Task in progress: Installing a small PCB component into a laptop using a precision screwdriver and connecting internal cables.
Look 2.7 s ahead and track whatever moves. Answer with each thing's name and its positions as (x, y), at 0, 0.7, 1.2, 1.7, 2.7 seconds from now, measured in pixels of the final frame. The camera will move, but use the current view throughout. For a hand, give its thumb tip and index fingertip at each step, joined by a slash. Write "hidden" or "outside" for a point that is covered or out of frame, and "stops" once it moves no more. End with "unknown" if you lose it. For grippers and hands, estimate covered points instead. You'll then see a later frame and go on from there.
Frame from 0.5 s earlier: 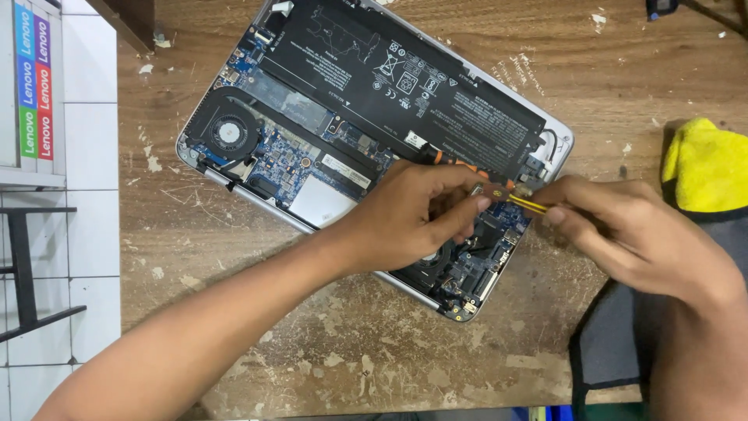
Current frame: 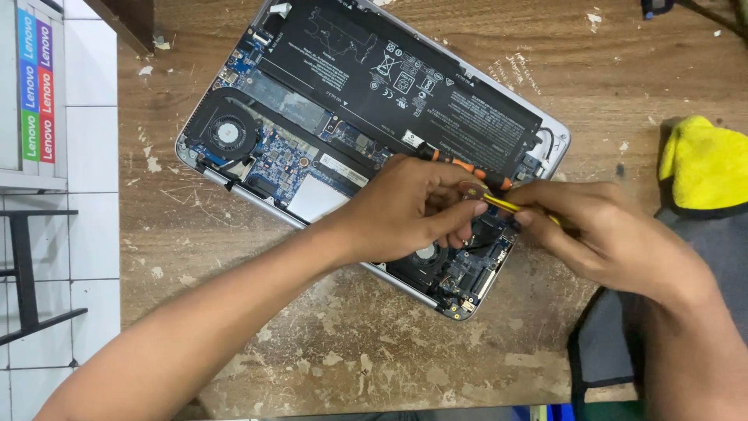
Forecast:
small brown circuit board: (472, 193) (474, 195) (487, 200) (477, 198) (487, 207)
thin yellow precision tool: (507, 206) (509, 204) (526, 211) (511, 208) (519, 217)
left hand: (485, 213)/(493, 215) (484, 217)/(496, 212) (485, 221)/(491, 221) (484, 219)/(490, 224) (485, 223)/(487, 231)
right hand: (527, 220)/(512, 202) (528, 220)/(511, 206) (541, 225)/(531, 224) (525, 221)/(533, 237) (528, 230)/(540, 247)

